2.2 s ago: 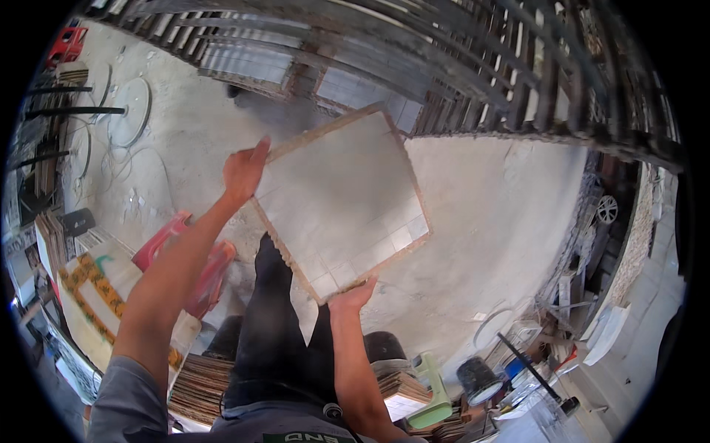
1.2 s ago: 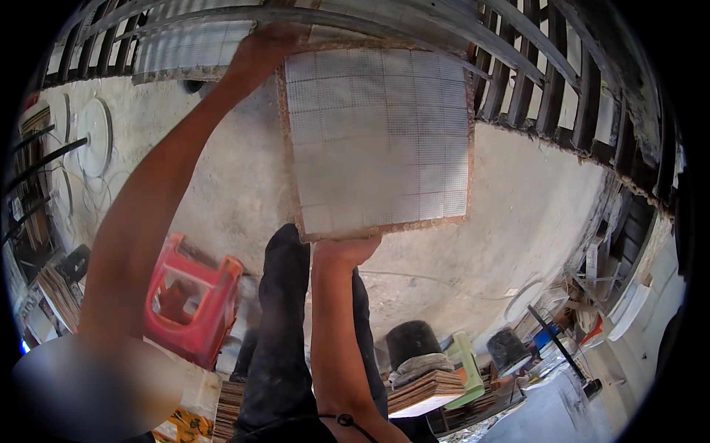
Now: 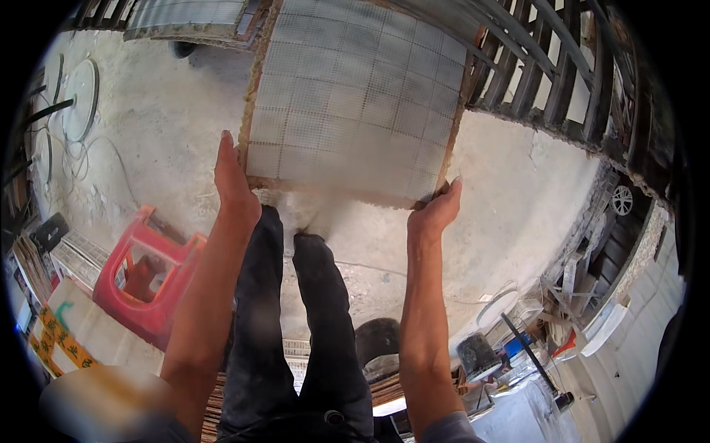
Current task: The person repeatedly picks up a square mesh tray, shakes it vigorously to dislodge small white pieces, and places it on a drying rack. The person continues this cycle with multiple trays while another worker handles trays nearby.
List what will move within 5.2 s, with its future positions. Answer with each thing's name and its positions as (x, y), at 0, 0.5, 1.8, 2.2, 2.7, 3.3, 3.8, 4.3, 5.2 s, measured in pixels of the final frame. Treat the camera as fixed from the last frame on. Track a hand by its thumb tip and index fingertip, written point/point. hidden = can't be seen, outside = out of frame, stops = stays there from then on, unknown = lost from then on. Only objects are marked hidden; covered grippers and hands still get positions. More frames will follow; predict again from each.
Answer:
square mesh tray of white tiles: (355, 100) (366, 90) (385, 41) (396, 29) (402, 27) (402, 27) hidden hidden hidden
left hand: (223, 136)/(243, 135) (234, 108)/(253, 105) (264, 18)/(274, 17) outside (253, 150)/(255, 140) (289, 402)/(292, 393) (262, 425)/(264, 409) (237, 412)/(242, 404) (236, 431)/(239, 420)
right hand: (461, 181)/(436, 169) (462, 181)/(440, 164) (468, 131)/(453, 113) (476, 113)/(464, 97) (423, 209)/(408, 205) (291, 362)/(296, 352) (187, 423)/(171, 416) (173, 410)/(161, 402) (166, 409)/(159, 401)

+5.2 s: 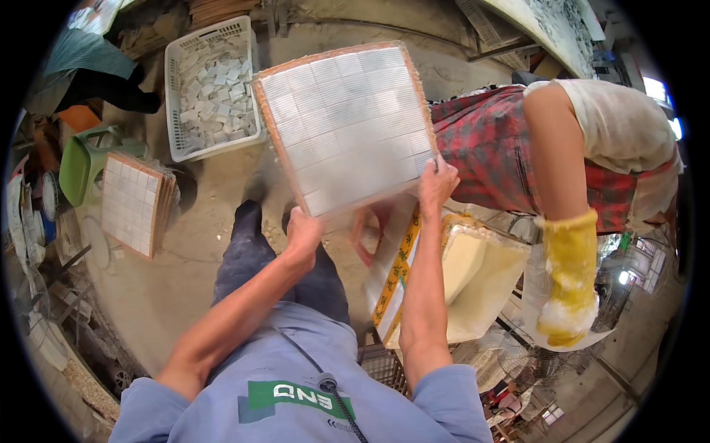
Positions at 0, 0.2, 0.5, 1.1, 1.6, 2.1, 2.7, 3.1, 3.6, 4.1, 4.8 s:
square mesh tray of white tiles: (346, 130) (347, 128) (345, 128) (345, 121) (351, 117) (347, 113) (345, 131) (335, 135) (345, 141) (322, 186) (333, 387)
left hand: (320, 226)/(314, 211) (315, 226)/(310, 211) (314, 225)/(311, 215) (323, 182)/(335, 164) (434, 176)/(439, 173) (439, 177)/(442, 174) (407, 218)/(417, 211) (281, 215)/(276, 196) (274, 180)/(287, 182) (215, 192)/(234, 191) (325, 344)/(312, 342)
right hand: (433, 162)/(441, 157) (434, 161)/(441, 157) (432, 163)/(436, 158) (451, 164)/(449, 158) (438, 160)/(434, 158) (444, 161)/(440, 159) (454, 162)/(452, 162) (427, 176)/(432, 180) (439, 149)/(420, 159) (425, 239)/(402, 236) (280, 400)/(281, 386)

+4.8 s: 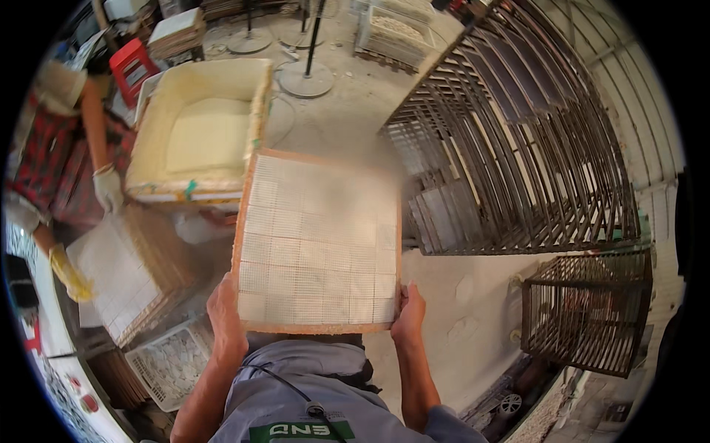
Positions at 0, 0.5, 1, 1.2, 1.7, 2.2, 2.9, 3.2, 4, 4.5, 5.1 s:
square mesh tray of white tiles: (319, 244) (388, 208) (379, 173) (378, 164) (383, 162) (393, 157) (404, 152) (403, 150) (410, 151) stops
left hand: (225, 280)/(242, 288) (324, 186)/(317, 207) (335, 154)/(322, 163) (337, 142)/(327, 153) (347, 136)/(340, 148) (363, 132)/(361, 133) (389, 118)/(387, 119) (374, 127)/(376, 134) (384, 126)/(386, 133) (378, 127)/(374, 135) (330, 222)/(339, 228)
right hand: (411, 283)/(391, 283) (428, 267)/(412, 265) (406, 233)/(392, 234) (401, 221)/(388, 222) (402, 216)/(390, 217) (412, 202)/(403, 203) (423, 191)/(415, 194) (414, 195)/(408, 196) (424, 193)/(421, 193) (411, 206)/(404, 207) (366, 207)/(361, 215)

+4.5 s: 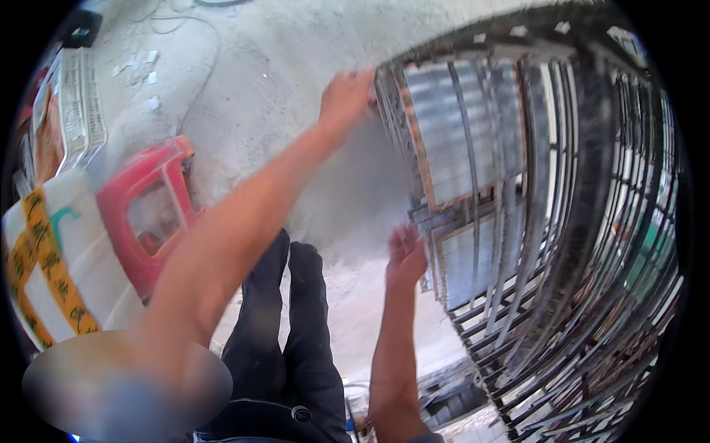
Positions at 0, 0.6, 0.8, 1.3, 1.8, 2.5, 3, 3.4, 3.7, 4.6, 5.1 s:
square mesh tray of white tiles: (109, 387) (109, 387) (109, 387) (109, 387) (109, 387) (109, 387) (111, 383) (115, 391) (121, 402) (119, 380) (134, 408)
small dark cutting tool: hidden hidden hidden hidden (176, 412) (148, 399) (133, 391) (145, 402) hidden hidden hidden
left hand: (371, 74)/(365, 86) (243, 383)/(260, 379) (222, 397)/(230, 391) (188, 409)/(189, 401) (189, 410)/(187, 402) (151, 389)/(152, 380) (138, 386)/(143, 380) (148, 387)/(147, 382) (166, 387)/(164, 379) (150, 408)/(150, 395) (179, 427)/(174, 414)
right hand: (423, 236)/(412, 227) (309, 329)/(305, 324) (271, 353)/(273, 345) (170, 396)/(173, 387) (177, 417)/(177, 408) (133, 398)/(125, 393) (135, 393)/(133, 389) (146, 402)/(143, 401) (140, 401)/(135, 400) (67, 343)/(71, 324) (89, 365)/(99, 350)

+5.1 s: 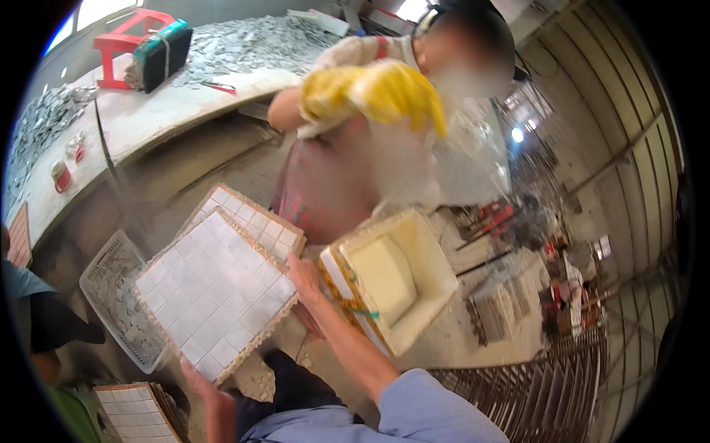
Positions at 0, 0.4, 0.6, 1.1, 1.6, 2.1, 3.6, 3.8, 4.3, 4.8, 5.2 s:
square mesh tray of white tiles: (216, 293) (290, 374) (349, 399) (418, 424) (428, 404) (430, 393) (446, 397) stops
left hand: (181, 359)/(192, 349) (208, 412)/(215, 401) (265, 421)/(262, 411) (379, 404)/(363, 408) (423, 368)/(403, 373) (430, 358)/(416, 359) (455, 365)/(447, 364) (455, 365)/(448, 363) (444, 370)/(443, 373) (447, 373)/(445, 375) (446, 374)/(440, 373)
right hand: (291, 252)/(291, 268) (377, 392)/(363, 397) (404, 434)/(388, 436) outside outside (404, 437)/(391, 431) (426, 432)/(417, 431) (427, 434)/(419, 432) (429, 433)/(420, 433) (432, 430)/(422, 432) (413, 437)/(406, 432)

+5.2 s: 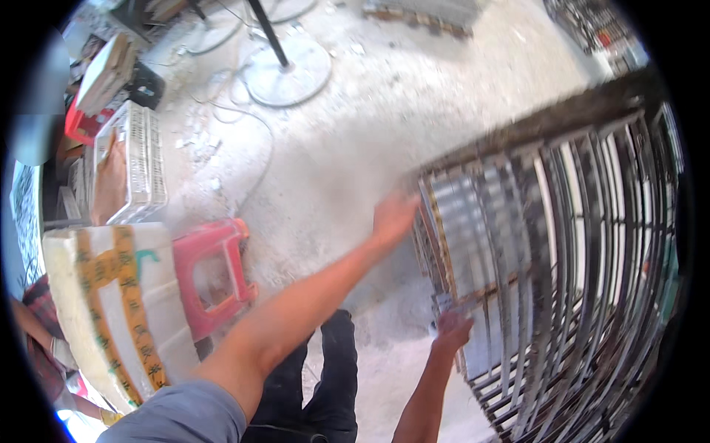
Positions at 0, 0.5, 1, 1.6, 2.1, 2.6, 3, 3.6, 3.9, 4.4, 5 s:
square mesh tray of white tiles: (121, 407) (121, 407) (121, 407) (121, 407) (121, 407) (121, 407) (129, 407) (127, 408) (126, 408) (127, 403) outside
small dark cutting tool: hidden hidden hidden hidden (174, 420) (146, 395) (125, 372) (103, 344) (101, 344) hidden hidden
left hand: (415, 198)/(405, 201) (271, 357)/(277, 346) (234, 435)/(241, 428) outside outside (176, 427)/(188, 420) (169, 419)/(174, 413) (173, 420)/(177, 414) (173, 420)/(181, 416) (159, 422)/(167, 415) outside
right hand: (471, 317)/(456, 310) (348, 331)/(341, 332) (346, 328)/(344, 329) (239, 416)/(245, 412) (176, 426)/(171, 414) (115, 364)/(100, 348) (110, 351)/(99, 334) (104, 349)/(101, 338) (101, 350)/(99, 338) (92, 329)/(104, 325) (119, 389)/(130, 384)

